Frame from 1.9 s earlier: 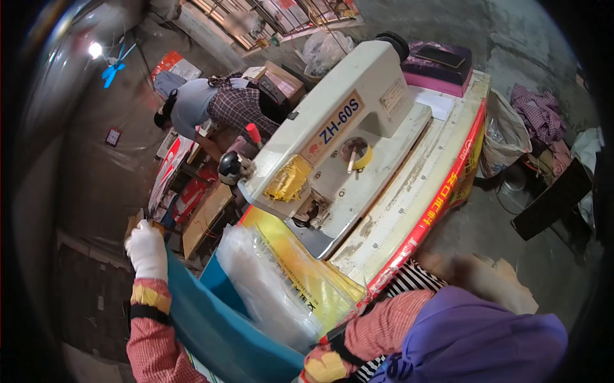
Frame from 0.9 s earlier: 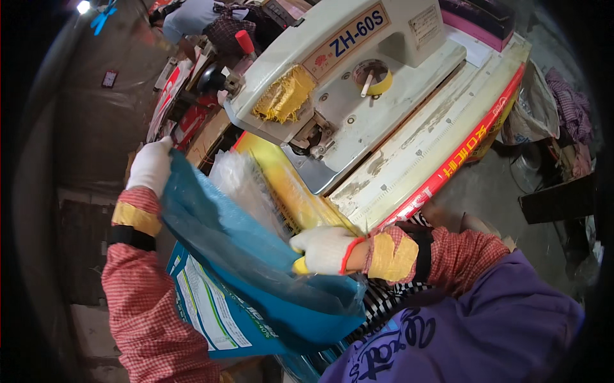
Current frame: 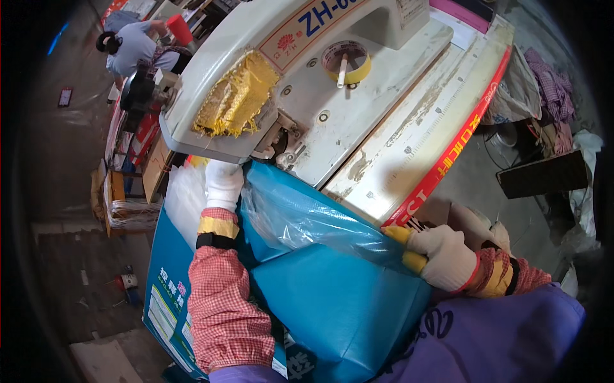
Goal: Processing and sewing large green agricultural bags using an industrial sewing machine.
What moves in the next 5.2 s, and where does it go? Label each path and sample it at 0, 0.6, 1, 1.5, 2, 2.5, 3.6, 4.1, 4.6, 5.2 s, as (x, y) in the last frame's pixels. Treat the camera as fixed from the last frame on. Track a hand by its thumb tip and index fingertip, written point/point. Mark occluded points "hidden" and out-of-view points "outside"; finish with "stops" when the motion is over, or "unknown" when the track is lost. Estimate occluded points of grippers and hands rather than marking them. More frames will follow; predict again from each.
teal woven fertilizer bag with clear liner: (312, 278) (309, 267) (248, 235) (228, 224) (226, 247) (234, 235) (191, 228) (199, 231) (204, 238) (149, 229)
left hand: (239, 160)/(246, 147) (249, 166)/(249, 158) (162, 118)/(166, 107) (354, 280)/(350, 244) (274, 377)/(254, 378) (343, 353)/(334, 355) (299, 362)/(270, 358) (360, 308)/(342, 302) (359, 307)/(353, 307) (250, 280)/(249, 280)
right hand: (409, 257)/(393, 238) (390, 247)/(413, 261) (290, 193)/(293, 189) (281, 197)/(282, 193) (288, 200)/(289, 195) (306, 223)/(305, 203) (269, 206)/(266, 204) (287, 207)/(288, 208) (297, 214)/(302, 215) (275, 209)/(258, 182)

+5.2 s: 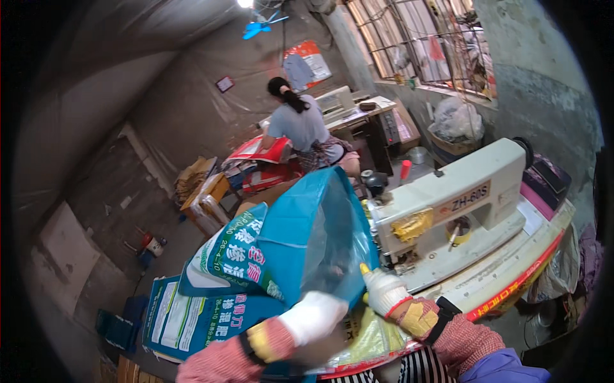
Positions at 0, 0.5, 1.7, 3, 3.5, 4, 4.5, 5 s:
teal woven fertilizer bag with clear liner: (283, 244) (241, 277) (243, 350) (223, 375) (212, 381) outside outside outside
left hand: (334, 318)/(333, 318) (255, 315)/(243, 284) outside outside outside outside outside (292, 334)/(286, 329)
right hand: (369, 291)/(367, 269) (357, 284)/(362, 272) (348, 304)/(341, 289) outside (278, 329)/(270, 322) outside (325, 363)/(315, 360) outside

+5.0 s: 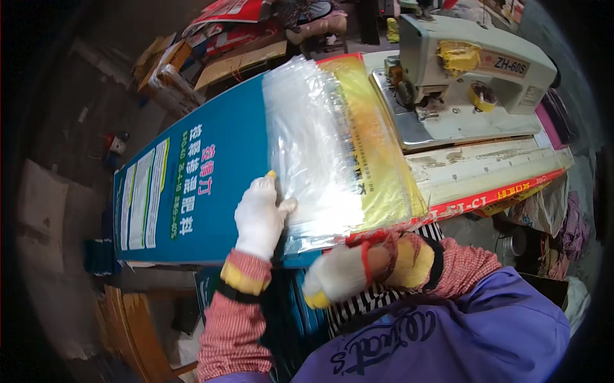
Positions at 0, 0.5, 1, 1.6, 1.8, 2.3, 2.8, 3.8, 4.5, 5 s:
teal woven fertilizer bag with clear liner: (211, 182) (211, 182) (206, 177) (183, 188) (190, 181) (210, 178) (205, 177) (211, 215) (210, 257) (202, 200)
left hand: (284, 192)/(274, 186) (291, 188)/(285, 182) (281, 196)/(281, 198) (193, 161)/(197, 162) (206, 160)/(202, 160) (279, 165)/(271, 160) (186, 158)/(193, 165) (293, 314)/(296, 313) (252, 133)/(261, 122) outside
right hand: (322, 298)/(322, 295) (304, 142)/(307, 157) (290, 150)/(295, 159) (289, 143)/(302, 145) (302, 121)/(309, 123) (317, 148)/(321, 151) (292, 143)/(308, 139) (273, 113)/(273, 132) (235, 212)/(234, 181) (288, 249)/(296, 246)

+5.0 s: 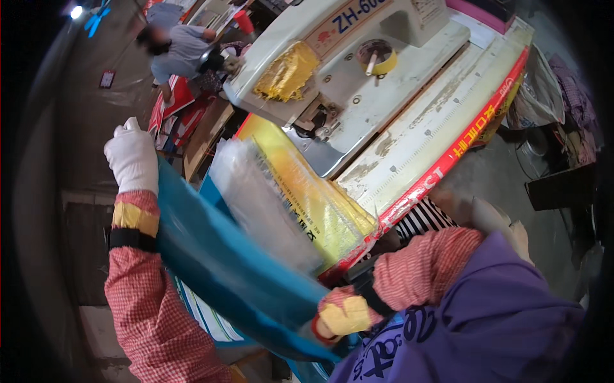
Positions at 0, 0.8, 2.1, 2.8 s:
teal woven fertilizer bag with clear liner: (235, 278) (280, 259) (337, 241) (321, 233)
left hand: (139, 134)/(135, 130) (179, 123)/(180, 123) (296, 142)/(296, 136) (324, 145)/(323, 142)
right hand: (303, 291)/(309, 286) (329, 225)/(329, 195) (418, 226)/(420, 226) (384, 175)/(366, 172)

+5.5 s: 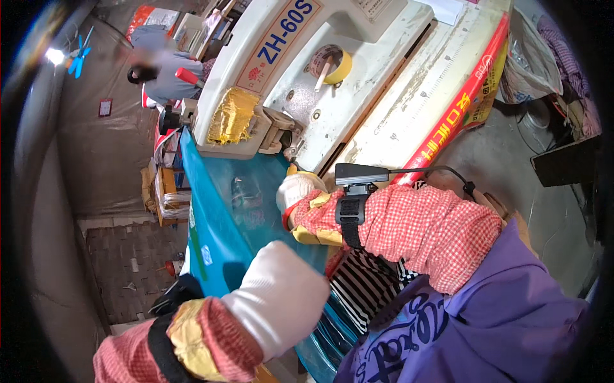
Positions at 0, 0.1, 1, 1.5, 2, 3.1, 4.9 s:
teal woven fertilizer bag with clear liner: (240, 215) (242, 213) (212, 248) (173, 196) (169, 217) (254, 266) (298, 352)
left hand: (306, 303)/(301, 303) (306, 312)/(301, 312) (356, 303)/(354, 300) (299, 170)/(299, 169) (183, 279)/(178, 279) (242, 322)/(242, 316) (395, 347)/(403, 348)
right hand: (307, 172)/(309, 169) (322, 164)/(321, 164) (321, 195)/(321, 187) (306, 178)/(302, 167) (280, 172)/(282, 163) (298, 354)/(284, 355) (352, 259)/(359, 266)

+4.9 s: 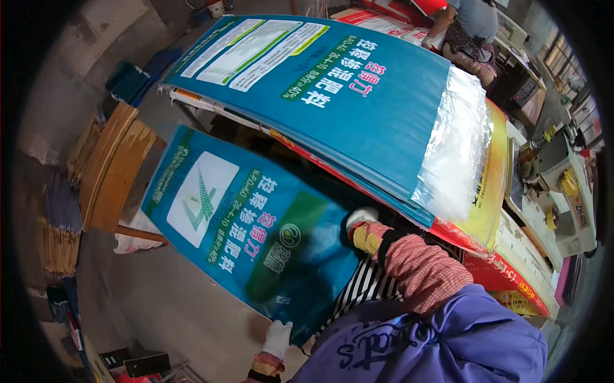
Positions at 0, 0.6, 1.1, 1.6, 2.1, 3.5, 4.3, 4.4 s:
teal woven fertilizer bag with clear liner: (254, 230) (321, 261) stops
teal woven fertilizer bag with clear liner: (321, 91) (321, 91) (321, 91) (329, 94) (315, 90) (308, 153) (372, 151) (379, 155)
left hand: (291, 322)/(289, 329) (338, 250)/(327, 252) (412, 147)/(404, 144) (423, 142)/(414, 141) (350, 42)/(344, 49) (457, 129)/(461, 135) (528, 76)/(525, 73) (529, 78)/(526, 75)
right hand: (368, 225)/(363, 235) (354, 231)/(352, 228) (455, 149)/(444, 156) (422, 125)/(419, 140) (429, 122)/(436, 117) (431, 154)/(413, 138) (462, 272)/(459, 270) (485, 274)/(483, 271)

